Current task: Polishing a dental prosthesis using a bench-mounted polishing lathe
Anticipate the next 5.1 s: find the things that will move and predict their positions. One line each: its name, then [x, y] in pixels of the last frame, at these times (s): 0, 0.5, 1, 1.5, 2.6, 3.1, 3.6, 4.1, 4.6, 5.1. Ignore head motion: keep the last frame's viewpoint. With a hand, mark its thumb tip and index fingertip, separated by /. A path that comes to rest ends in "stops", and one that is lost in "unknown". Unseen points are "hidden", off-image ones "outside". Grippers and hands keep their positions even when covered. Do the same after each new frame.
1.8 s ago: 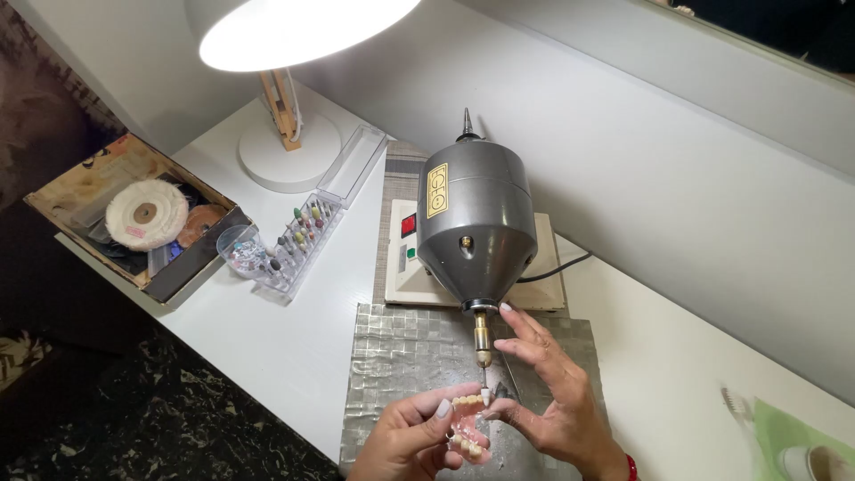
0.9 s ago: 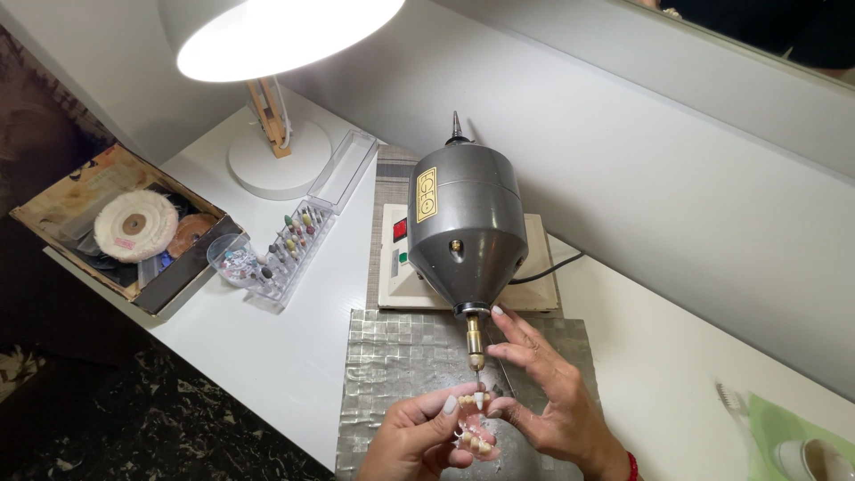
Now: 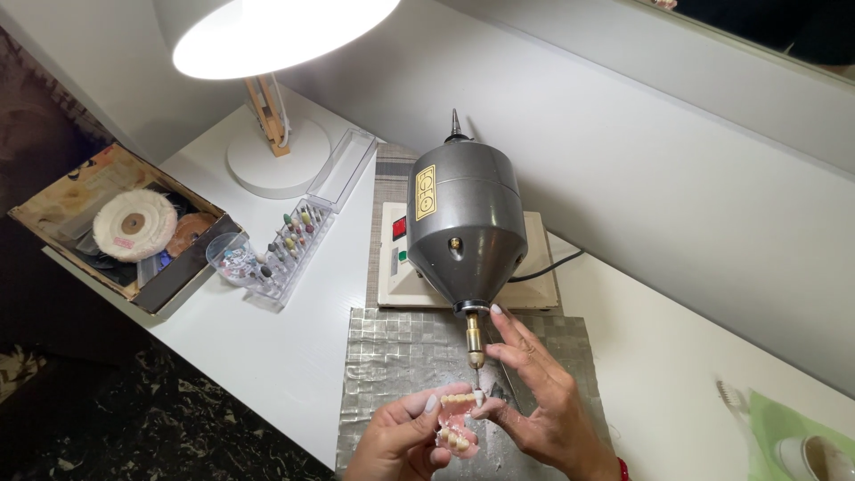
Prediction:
pink partial denture with white teeth: [457, 422] [471, 425] [472, 424] [456, 423] [459, 428] [463, 424] [465, 425] [447, 395] [463, 390] [471, 410]
left hand: [443, 408]/[466, 389] [457, 407]/[476, 388] [459, 409]/[478, 389] [441, 406]/[467, 393] [447, 412]/[472, 388] [455, 412]/[471, 385] [455, 414]/[466, 389] [434, 397]/[432, 353] [451, 395]/[447, 371] [457, 388]/[459, 391]
right hand: [476, 406]/[484, 355] [485, 405]/[486, 353] [487, 403]/[485, 353] [477, 411]/[485, 351] [481, 404]/[485, 351] [461, 401]/[462, 390] [459, 399]/[469, 398] [467, 411]/[466, 409] [465, 423]/[467, 417] [472, 408]/[458, 397]

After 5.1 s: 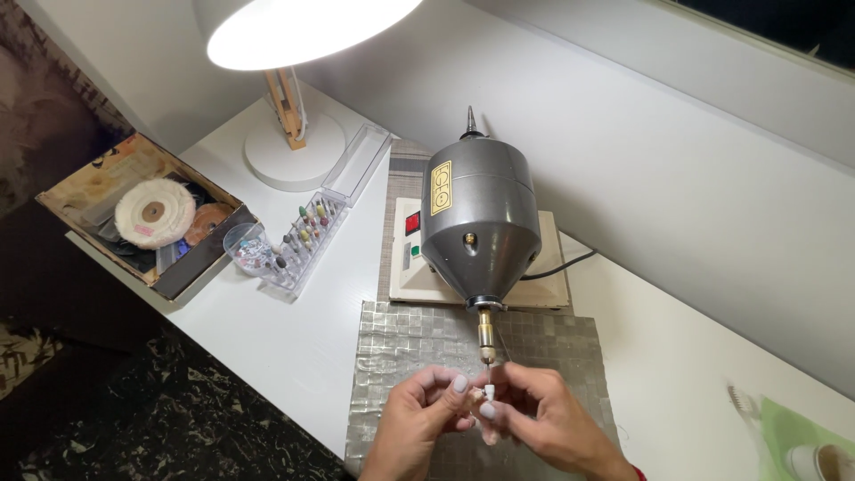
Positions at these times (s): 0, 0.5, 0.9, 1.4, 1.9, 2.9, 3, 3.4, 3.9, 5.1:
pink partial denture with white teeth: [481, 405] [493, 421] [502, 413] [503, 414] [495, 415] [510, 414] [508, 413] [490, 415] [485, 427] [491, 425]
left hand: [467, 383]/[469, 386] [481, 410]/[488, 388] [488, 404]/[497, 383] [489, 406]/[495, 382] [482, 408]/[486, 390] [500, 406]/[504, 405] [496, 403]/[503, 404] [479, 406]/[485, 390] [473, 413]/[481, 390] [482, 410]/[489, 389]
right hand: [482, 402]/[469, 392] [496, 405]/[490, 399] [507, 399]/[502, 394] [510, 404]/[513, 390] [502, 407]/[512, 397] [518, 405]/[529, 395] [517, 401]/[528, 397] [499, 403]/[511, 402] [490, 415]/[509, 418] [497, 414]/[518, 420]

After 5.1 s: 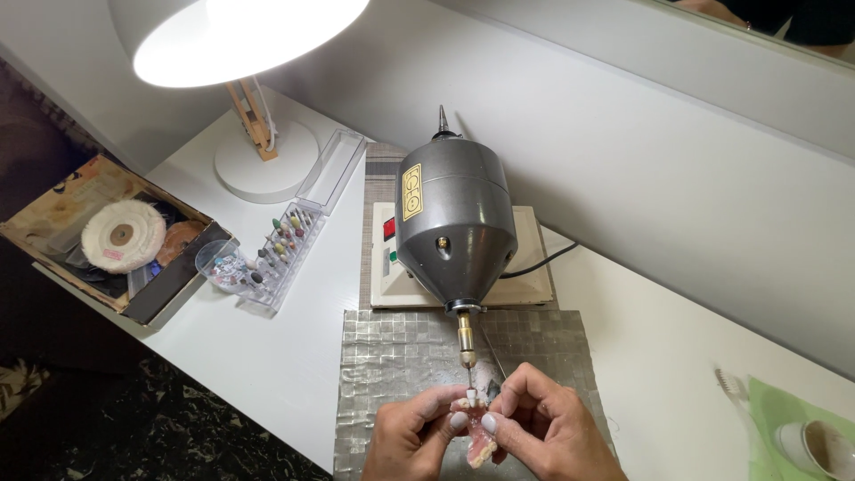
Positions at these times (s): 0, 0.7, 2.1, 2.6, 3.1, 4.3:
pink partial denture with white teeth: [477, 430] [475, 430] [467, 423] [465, 422] [460, 423] [482, 421]
left hand: [468, 415]/[474, 393] [464, 414]/[471, 395] [451, 413]/[469, 392] [453, 407]/[469, 395] [447, 409]/[464, 393] [483, 438]/[468, 403]
right hand: [483, 418]/[504, 423] [482, 419]/[498, 425] [477, 407]/[493, 410] [478, 411]/[495, 410] [477, 419]/[492, 405] [498, 406]/[483, 403]

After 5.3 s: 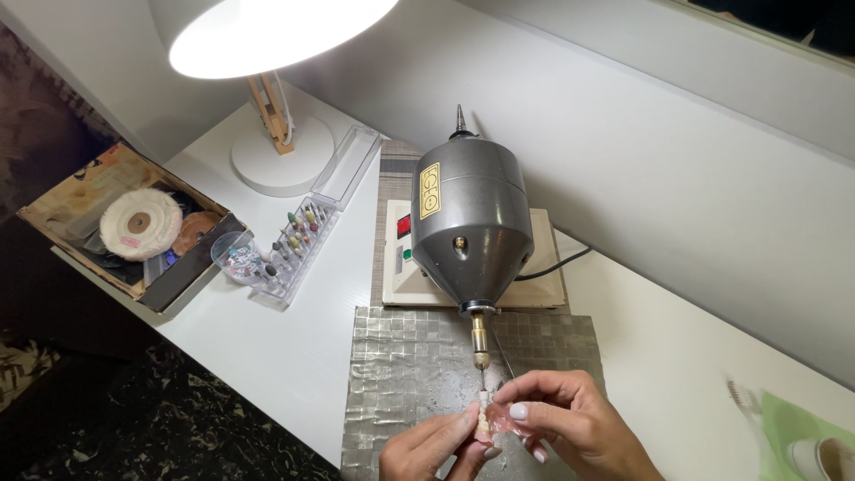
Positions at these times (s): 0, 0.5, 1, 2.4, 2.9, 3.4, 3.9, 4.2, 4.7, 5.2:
pink partial denture with white teeth: [493, 421] [494, 419] [494, 418] [488, 416] [497, 417] [496, 420] [483, 413] [469, 409] [473, 415] [483, 413]
left hand: [494, 435]/[482, 404] [495, 430]/[482, 403] [497, 430]/[483, 401] [484, 430]/[475, 396] [481, 420]/[483, 389] [482, 422]/[484, 390] [478, 430]/[471, 384] [470, 419]/[457, 374] [461, 419]/[467, 394] [473, 424]/[465, 385]
right hand: [511, 409]/[491, 407] [513, 404]/[491, 403] [513, 403]/[491, 405] [504, 417]/[489, 406] [517, 413]/[493, 410] [513, 419]/[496, 415] [489, 430]/[490, 396] [470, 420]/[483, 416] [464, 425]/[488, 430] [487, 430]/[487, 421]

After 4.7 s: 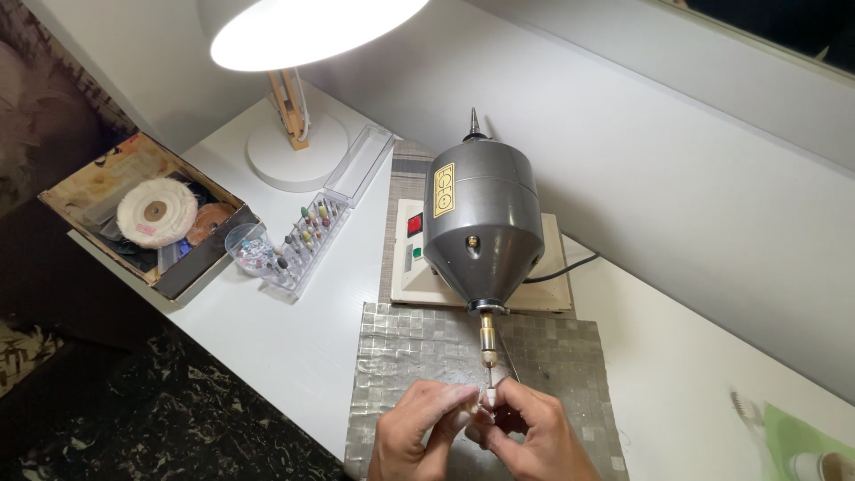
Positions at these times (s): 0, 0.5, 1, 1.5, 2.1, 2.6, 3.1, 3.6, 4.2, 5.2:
pink partial denture with white teeth: [478, 410] [489, 409] [493, 412] [476, 406] [494, 401] [497, 398] [499, 397] [502, 397] [504, 398] [496, 400]
left hand: [468, 413]/[475, 388] [479, 418]/[473, 380] [480, 420]/[478, 387] [465, 413]/[468, 388] [486, 409]/[486, 394] [488, 407]/[492, 393] [490, 409]/[493, 393] [497, 411]/[496, 398] [496, 411]/[496, 398] [488, 409]/[492, 399]
right hand: [469, 421]/[492, 426] [492, 425]/[492, 417] [496, 433]/[496, 426] [481, 417]/[483, 413] [501, 406]/[505, 397] [506, 399]/[508, 387] [509, 397]/[513, 381] [509, 396]/[515, 380] [508, 396]/[515, 384] [500, 399]/[508, 392]

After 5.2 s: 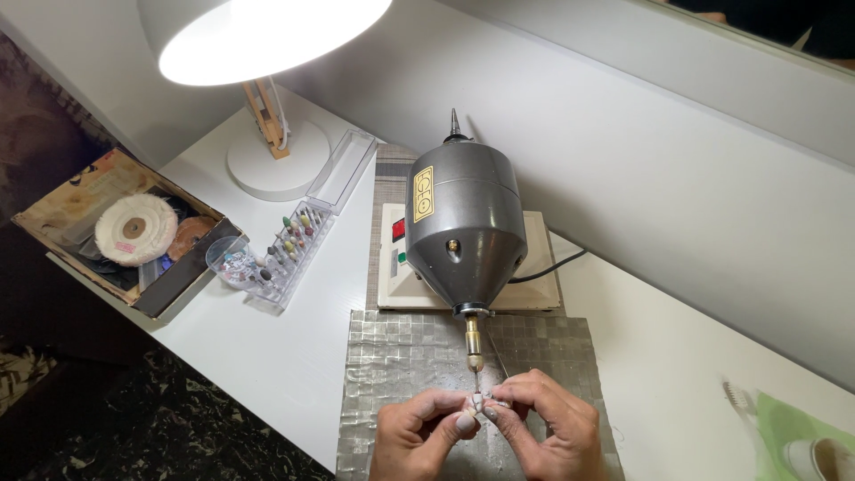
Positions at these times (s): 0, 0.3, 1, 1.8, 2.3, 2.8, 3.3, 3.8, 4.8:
pink partial denture with white teeth: [482, 406] [481, 407] [481, 405] [467, 422] [454, 436] [465, 437] stops
left hand: [474, 415]/[479, 405] [472, 417]/[477, 406] [418, 383]/[418, 341] [466, 433]/[467, 410] [457, 436]/[444, 419] [459, 436]/[477, 408] [467, 443]/[476, 405] [474, 442]/[483, 407] [474, 437]/[484, 402]
right hand: [485, 405]/[493, 398] [482, 409]/[492, 403] [496, 414]/[502, 409] [476, 418]/[482, 428] [464, 456]/[465, 454] [481, 434]/[491, 433] [481, 419]/[493, 367] [481, 424]/[489, 337] [484, 423]/[489, 349]

